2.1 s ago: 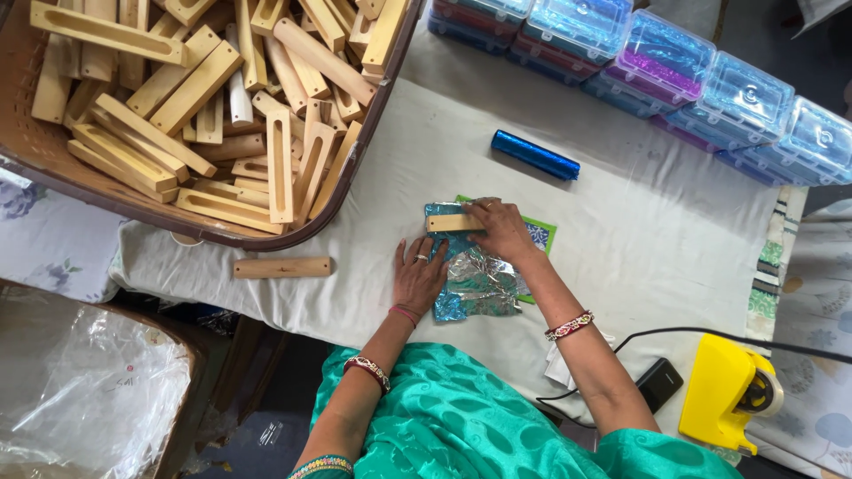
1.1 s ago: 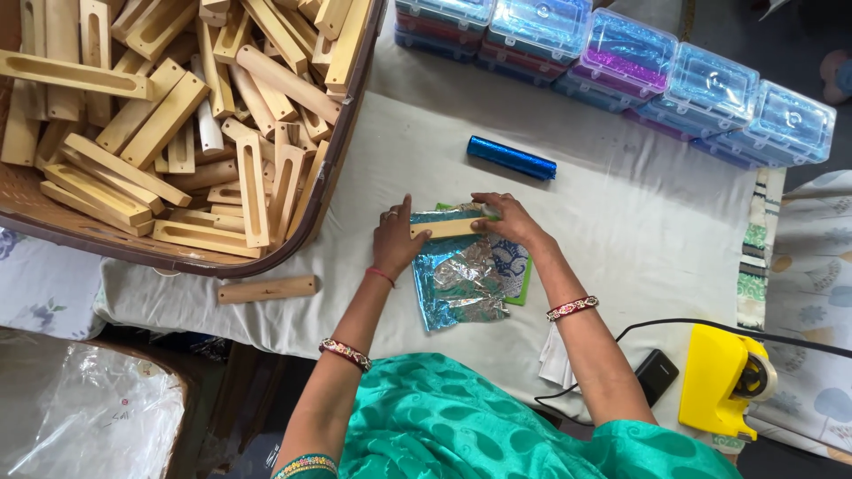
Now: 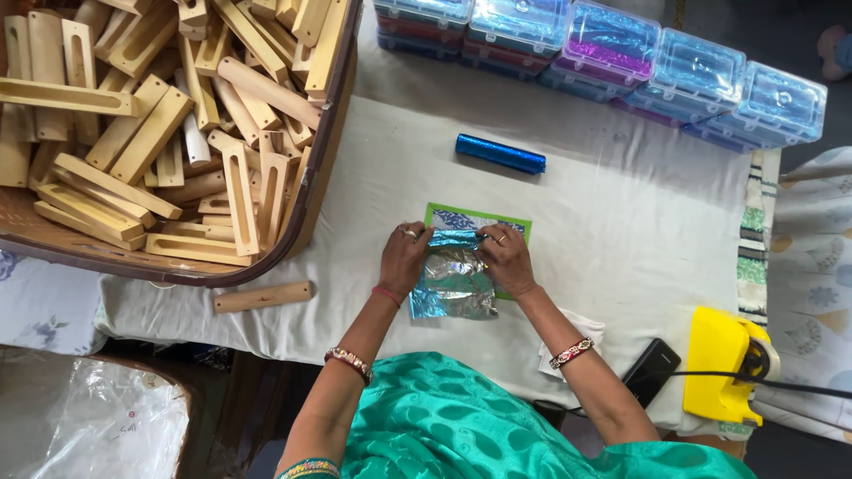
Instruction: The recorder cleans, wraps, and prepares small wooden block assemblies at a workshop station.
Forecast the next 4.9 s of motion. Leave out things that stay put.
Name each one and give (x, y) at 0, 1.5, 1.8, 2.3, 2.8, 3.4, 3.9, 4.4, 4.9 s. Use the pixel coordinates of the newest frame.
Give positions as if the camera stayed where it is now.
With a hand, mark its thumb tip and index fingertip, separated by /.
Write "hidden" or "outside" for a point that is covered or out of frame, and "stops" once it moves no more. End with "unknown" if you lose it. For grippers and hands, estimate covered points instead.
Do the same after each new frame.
left hand: (424, 247)/(432, 226) (430, 259)/(435, 238) (428, 259)/(435, 239) (428, 261)/(431, 244) (428, 266)/(428, 233) (429, 259)/(430, 238) (424, 262)/(431, 246) (412, 268)/(412, 236) (432, 299)/(430, 293)
right hand: (476, 254)/(483, 249) (500, 258)/(497, 246) (498, 254)/(499, 237) (497, 247)/(500, 229) (488, 255)/(481, 233) (484, 258)/(481, 232) (474, 259)/(475, 241) (474, 266)/(472, 242) (470, 270)/(473, 243)

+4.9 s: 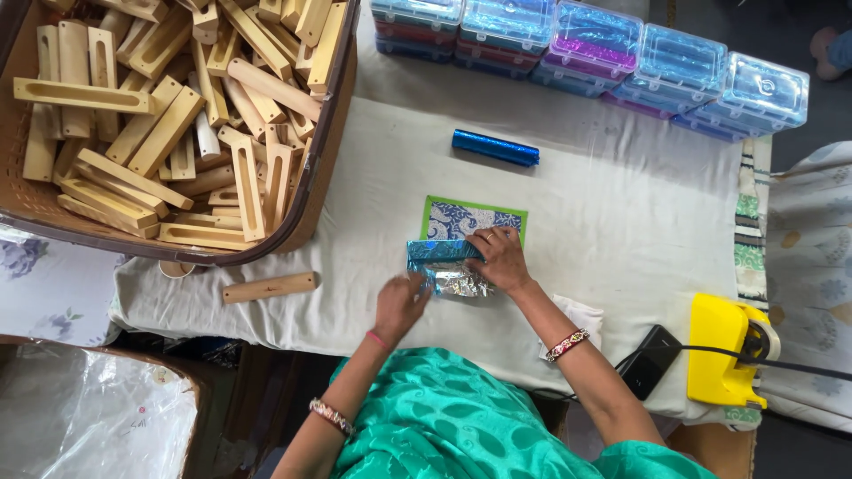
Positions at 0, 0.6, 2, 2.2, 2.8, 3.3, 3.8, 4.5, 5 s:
light blue foil wrapper: (446, 265) (451, 257) (451, 260) (452, 261) (458, 265) (464, 266) (467, 267) (454, 283) (475, 249)
left hand: (430, 294)/(429, 288) (419, 243)/(429, 230) (433, 268)/(434, 252) (434, 254)/(437, 241) (435, 271)/(438, 242) (431, 271)/(436, 252) (430, 271)/(435, 251) (426, 287)/(428, 262) (414, 284)/(407, 258)
right hand: (467, 265)/(468, 237) (463, 254)/(470, 234) (468, 263)/(467, 239) (471, 265)/(470, 242) (471, 278)/(475, 251) (474, 278)/(492, 251) (508, 279)/(509, 254) (472, 297)/(475, 274) (491, 269)/(499, 247)

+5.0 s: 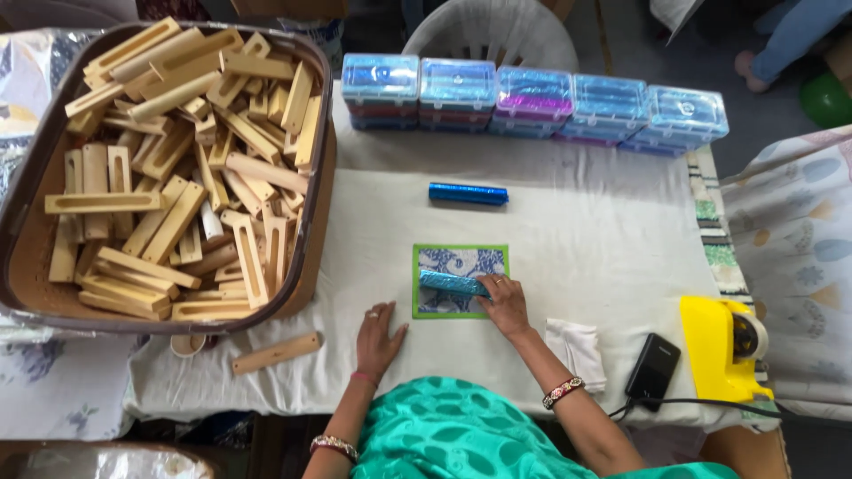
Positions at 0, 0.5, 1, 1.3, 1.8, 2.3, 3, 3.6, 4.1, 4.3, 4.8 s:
light blue foil wrapper: (453, 282) (457, 225) (457, 209) (460, 208) (467, 202) stops
slotted wooden block: (149, 267) (149, 267) (149, 267) (149, 267) (149, 267) (149, 267) (149, 267) (115, 263) (107, 261) (74, 247) (121, 267)
left hand: (404, 327)/(394, 304) (404, 330)/(394, 307) (405, 330)/(392, 307) (405, 331)/(393, 308) (402, 334)/(392, 315) (292, 311)/(286, 289) (77, 296)/(75, 290) (172, 266)/(76, 248) (102, 257)/(78, 260) (92, 263)/(37, 262) (205, 237)/(147, 204)
right hand: (474, 300)/(477, 278) (481, 237)/(482, 216) (478, 221)/(486, 203) (481, 223)/(489, 202) (477, 298)/(481, 278) (481, 295)/(485, 277) (479, 270)/(488, 271) (479, 265)/(488, 269) (480, 268)/(490, 270) stops

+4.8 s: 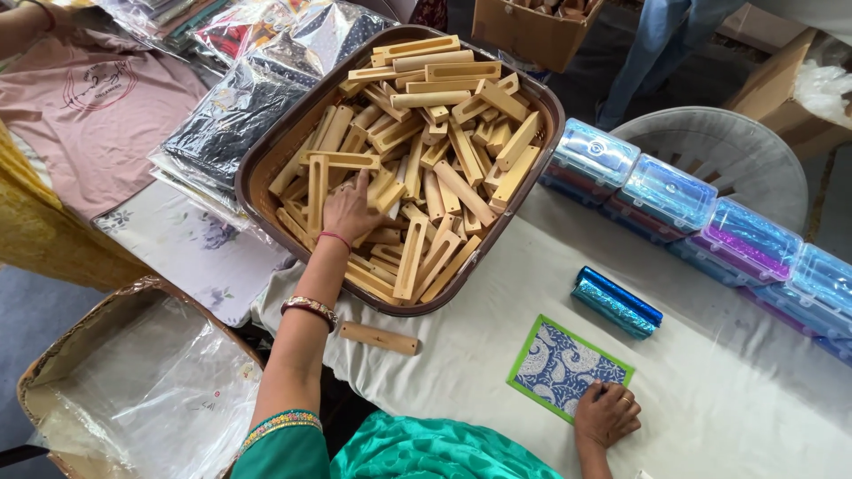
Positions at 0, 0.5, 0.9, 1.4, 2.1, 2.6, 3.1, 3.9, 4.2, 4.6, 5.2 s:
slotted wooden block: (386, 201) (397, 202) (390, 181) (527, 347) (523, 315) (505, 309) (571, 379) (571, 383) (576, 380) (576, 378) (567, 386)
slotted wooden block: (378, 186) (379, 183) (380, 181) (517, 343) (491, 311) stops
white wiping cloth: outside outside outside outside outside outside outside (618, 389) (594, 405) (597, 401) (614, 362)
left hand: (387, 213)/(365, 168) (393, 242)/(386, 174) (401, 223)/(382, 166) (538, 370)/(525, 322) (488, 349)/(463, 322) (484, 338)/(480, 333) (543, 389)/(546, 394) (547, 402)/(547, 396) stops
right hand: (596, 384)/(604, 393) (595, 382)/(604, 388) (599, 381)/(607, 387) (606, 391)/(615, 397) (612, 393)/(621, 400) outside outside (598, 377)/(589, 372) (574, 400)/(568, 391) (582, 403)/(577, 386) (598, 369)/(601, 347)

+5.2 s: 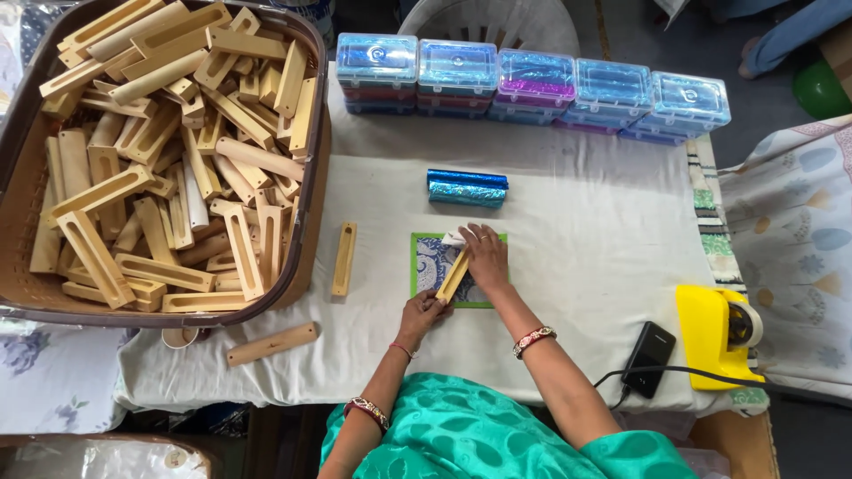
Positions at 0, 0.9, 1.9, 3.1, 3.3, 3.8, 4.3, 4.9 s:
white wiping cloth: (455, 239) (450, 262) (451, 247) (468, 253) (500, 247) (430, 299) (478, 241) (462, 247)
left hand: (443, 299)/(443, 293) (454, 310)/(445, 282) (435, 295)/(444, 304) (444, 300)/(440, 289) (437, 292)/(436, 283) (428, 299)/(436, 307) (425, 282)/(436, 298) (419, 281)/(438, 300)
right hand: (468, 247)/(462, 228) (461, 269)/(457, 250) (462, 254)/(458, 237) (477, 263)/(477, 244) (500, 251)/(504, 236) (444, 312)/(436, 293) (481, 246)/(481, 233) (472, 257)/(455, 257)

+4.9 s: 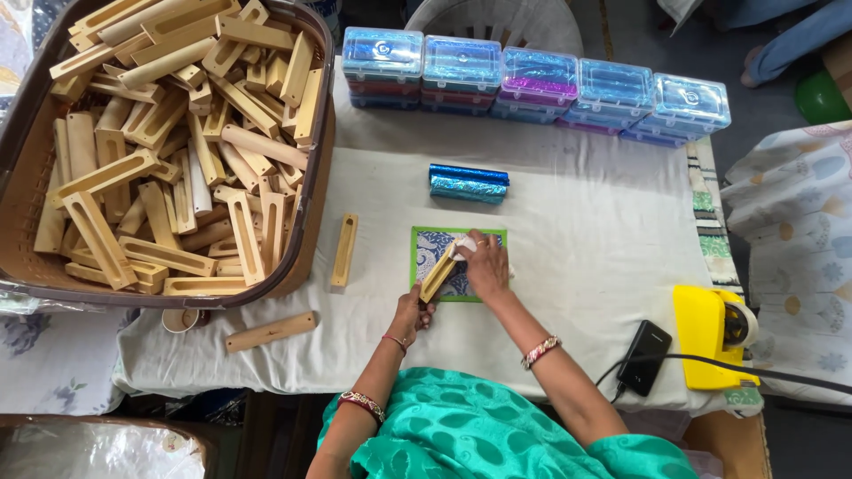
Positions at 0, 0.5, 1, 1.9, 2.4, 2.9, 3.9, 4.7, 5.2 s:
white wiping cloth: (463, 246) (439, 282) (432, 274) (457, 253) (432, 291) (475, 276) (480, 283) (462, 277) (455, 285)
left hand: (418, 279)/(437, 299) (418, 280)/(429, 298) (411, 280)/(430, 301) (428, 287)/(435, 300) (424, 290)/(434, 304) (435, 292)/(439, 303) (453, 283)/(451, 273) (441, 267)/(433, 253) (444, 276)/(432, 247)
right hand: (472, 257)/(455, 256) (447, 291)/(434, 287) (444, 300)/(430, 276) (468, 266)/(454, 248) (447, 316)/(429, 298) (469, 259)/(469, 245) (488, 280)/(478, 257) (467, 283)/(462, 264) (456, 284)/(448, 268)

